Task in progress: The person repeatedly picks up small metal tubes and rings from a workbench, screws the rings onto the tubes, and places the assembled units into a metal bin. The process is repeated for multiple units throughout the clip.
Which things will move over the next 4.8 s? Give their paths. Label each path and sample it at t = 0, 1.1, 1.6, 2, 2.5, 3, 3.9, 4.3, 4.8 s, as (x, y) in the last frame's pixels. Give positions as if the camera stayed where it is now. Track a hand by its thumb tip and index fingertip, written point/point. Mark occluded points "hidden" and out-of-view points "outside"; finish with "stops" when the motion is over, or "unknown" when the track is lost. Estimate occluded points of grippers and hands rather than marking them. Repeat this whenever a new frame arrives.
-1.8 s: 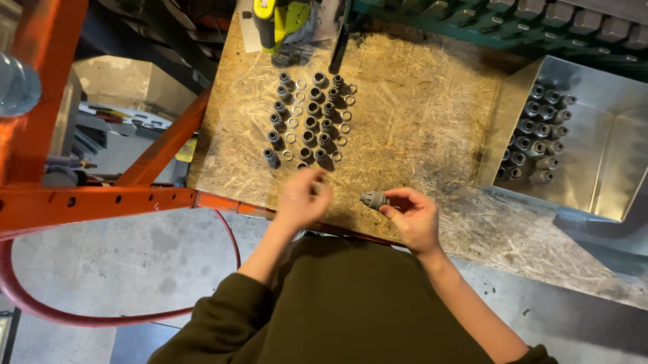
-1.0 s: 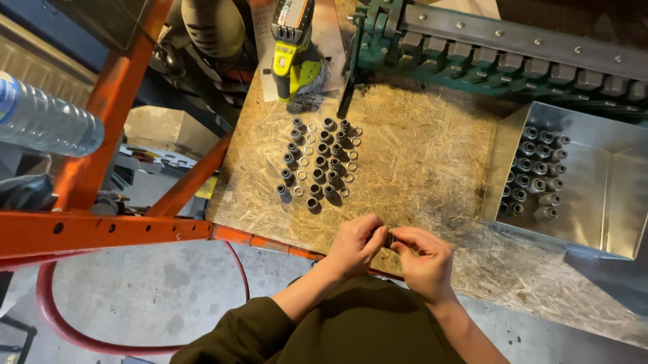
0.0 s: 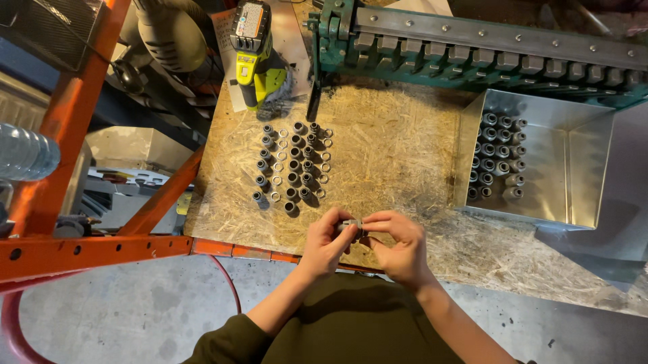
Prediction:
gray threaded fitting body: (349, 225) (349, 228) (348, 228) (347, 229) (344, 230) (344, 230) (333, 231) stops
silver threaded ring: (360, 226) (358, 228) (360, 228) (357, 228) (355, 231) (355, 230) (344, 231) (341, 231) (337, 235)
left hand: (356, 227)/(356, 225) (352, 227)/(354, 226) (353, 228)/(354, 227) (351, 228)/(353, 227) (350, 229)/(351, 227) (349, 229)/(350, 226) (338, 229)/(340, 226) (334, 230)/(336, 226) (333, 226)/(335, 232)
right hand: (361, 235)/(361, 224) (359, 239)/(359, 224) (358, 238)/(362, 220) (358, 235)/(360, 221) (353, 241)/(355, 226) (352, 244)/(357, 220) (345, 243)/(346, 223) (343, 244)/(342, 222) (342, 243)/(338, 237)

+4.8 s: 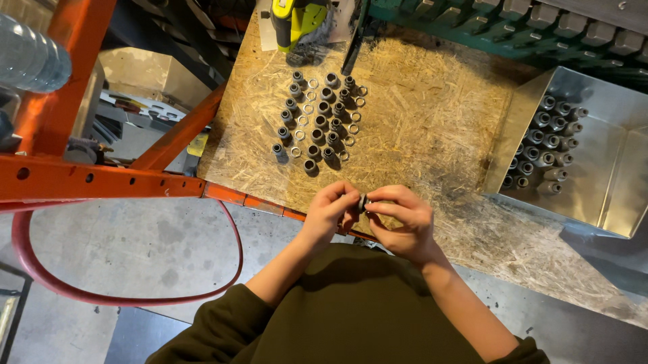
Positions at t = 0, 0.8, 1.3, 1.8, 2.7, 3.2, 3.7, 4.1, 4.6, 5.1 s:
gray threaded fitting body: (359, 203) (320, 182) (327, 169) stops
silver threaded ring: (367, 204) (360, 192) (344, 172) (343, 170) stops
gray threaded fitting body: hidden hidden hidden hidden hidden hidden (535, 204) (438, 197) (392, 186) (384, 198)
gray tubular fitting cap: (551, 188) (551, 188) (551, 188) (551, 188) (551, 188) (548, 189) (542, 202) (433, 192) (383, 184) (377, 197)
silver threaded ring: hidden hidden hidden hidden hidden hidden hidden (443, 199) (398, 187) (390, 198)
left hand: (357, 193)/(358, 199) (324, 189)/(320, 177) (326, 178)/(321, 168) (326, 195)/(319, 188) (383, 210)/(382, 198) (406, 192)/(404, 185) (403, 187)/(403, 181) (428, 203)/(434, 179) (383, 194)/(381, 174) (382, 195)/(374, 193)
right hand: (367, 213)/(365, 206) (355, 197)/(358, 186) (339, 179)/(346, 170) (341, 178)/(346, 167) (433, 210)/(438, 194) (536, 191)/(569, 188) (521, 202)/(558, 193) (415, 203)/(439, 188) (384, 194)/(391, 179) (377, 203)/(386, 189)

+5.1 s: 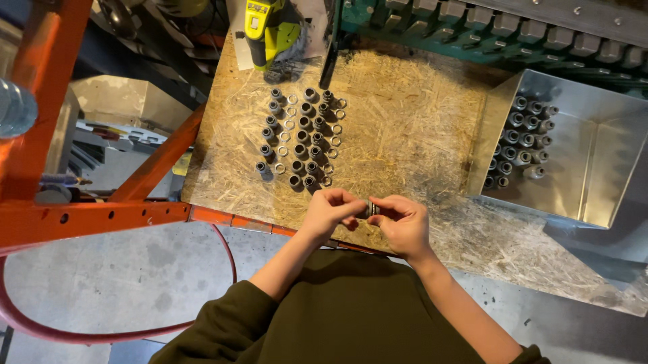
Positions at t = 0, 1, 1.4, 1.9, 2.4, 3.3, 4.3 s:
silver threaded ring: (376, 209) (380, 212) (383, 211) (385, 209) (385, 210) (383, 209) (389, 208)
left hand: (368, 207)/(360, 205) (373, 219)/(366, 202) (375, 224)/(372, 196) (374, 222)/(372, 197) (372, 203)/(368, 206) (374, 214)/(367, 204) (371, 195)/(363, 214)
right hand: (364, 215)/(371, 200) (368, 220)/(376, 205) (369, 220)/(378, 204) (372, 218)/(382, 203) (373, 217)/(383, 203) (371, 216)/(382, 200) (376, 215)/(387, 199)

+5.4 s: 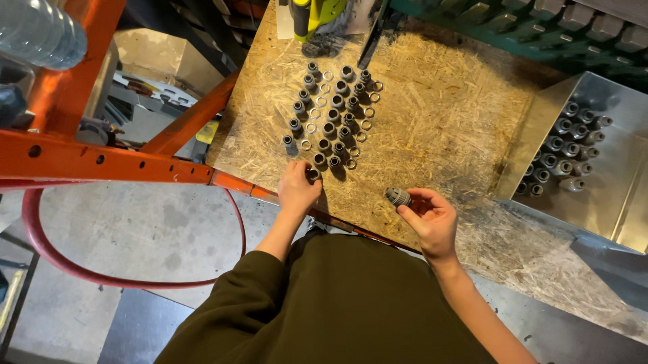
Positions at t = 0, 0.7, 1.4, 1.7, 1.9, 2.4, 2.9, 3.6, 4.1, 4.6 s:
left hand: (320, 182)/(310, 170) (346, 191)/(348, 171) (401, 215)/(397, 199) (403, 214)/(400, 194) (405, 212)/(402, 193) (407, 201)/(402, 196) (404, 206)/(401, 192) (400, 203)/(396, 189) stops
right hand: (398, 207)/(409, 189) (388, 209)/(396, 193) (402, 212)/(409, 203) (404, 214)/(415, 193) (405, 211)/(409, 198) (407, 212)/(419, 194) (405, 212)/(416, 193) (403, 211)/(415, 188) (404, 205)/(409, 190) (401, 206)/(407, 189)

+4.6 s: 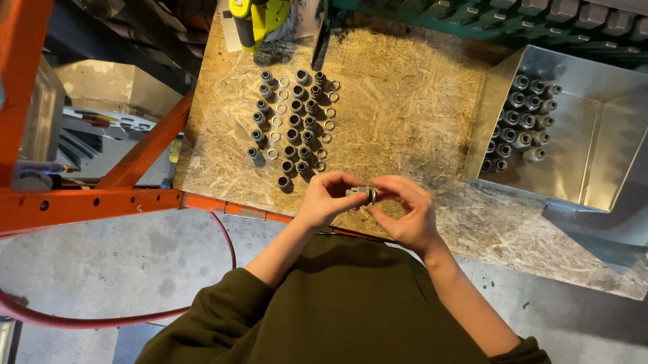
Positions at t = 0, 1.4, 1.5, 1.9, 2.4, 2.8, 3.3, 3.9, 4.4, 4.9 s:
gray threaded fitting body: (360, 193) (353, 204) (352, 202) (328, 195) (298, 188) stops
silver threaded ring: (373, 195) (363, 205) (362, 204) (368, 199) (324, 190) (314, 189) (314, 190) (317, 188) stops
left hand: (365, 198)/(362, 185) (360, 189)/(364, 196) (360, 187)/(360, 199) (334, 200)/(333, 186) (301, 192)/(293, 169) (303, 195)/(293, 168) (306, 198)/(289, 165) (302, 195)/(288, 165) (305, 201)/(298, 176) (377, 194)/(385, 185)
right hand: (368, 205)/(370, 188) (367, 213)/(363, 212) (369, 213)/(363, 216) (368, 205)/(366, 197) (323, 196)/(322, 182) (314, 195)/(313, 182) (314, 194)/(316, 180) (317, 193)/(319, 179) (346, 193)/(347, 180) (491, 186)/(498, 176)

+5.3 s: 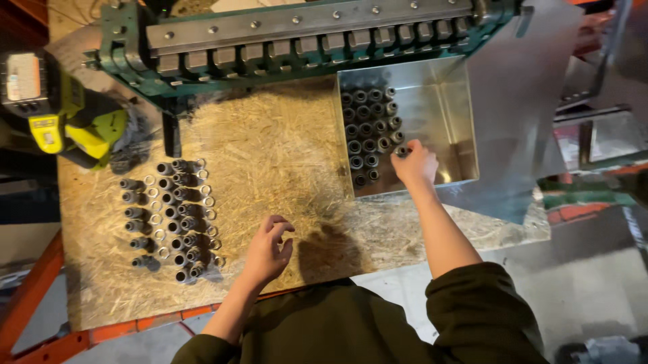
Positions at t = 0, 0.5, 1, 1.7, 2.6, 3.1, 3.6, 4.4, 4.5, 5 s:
gray tube fitting with ring: (402, 152) (366, 195) (254, 262) (248, 274) (246, 276) (242, 272) (245, 272) (246, 263) (247, 262) (258, 248)
left hand: (290, 242)/(292, 233) (273, 247)/(272, 236) (260, 267)/(256, 247) (244, 262)/(245, 275) (240, 263)/(245, 283) (247, 280)/(249, 258) (237, 254)/(243, 285) (260, 275)/(250, 247) (255, 263)/(250, 248) (258, 242)/(267, 238)
right hand: (392, 155)/(407, 147) (361, 200)/(368, 187) (258, 272)/(256, 255) (251, 279)/(251, 263) (250, 280)/(251, 264) (250, 279)/(251, 264) (249, 279)/(247, 265) (251, 270)/(254, 256) (250, 268)/(252, 255) (264, 254)/(264, 247)

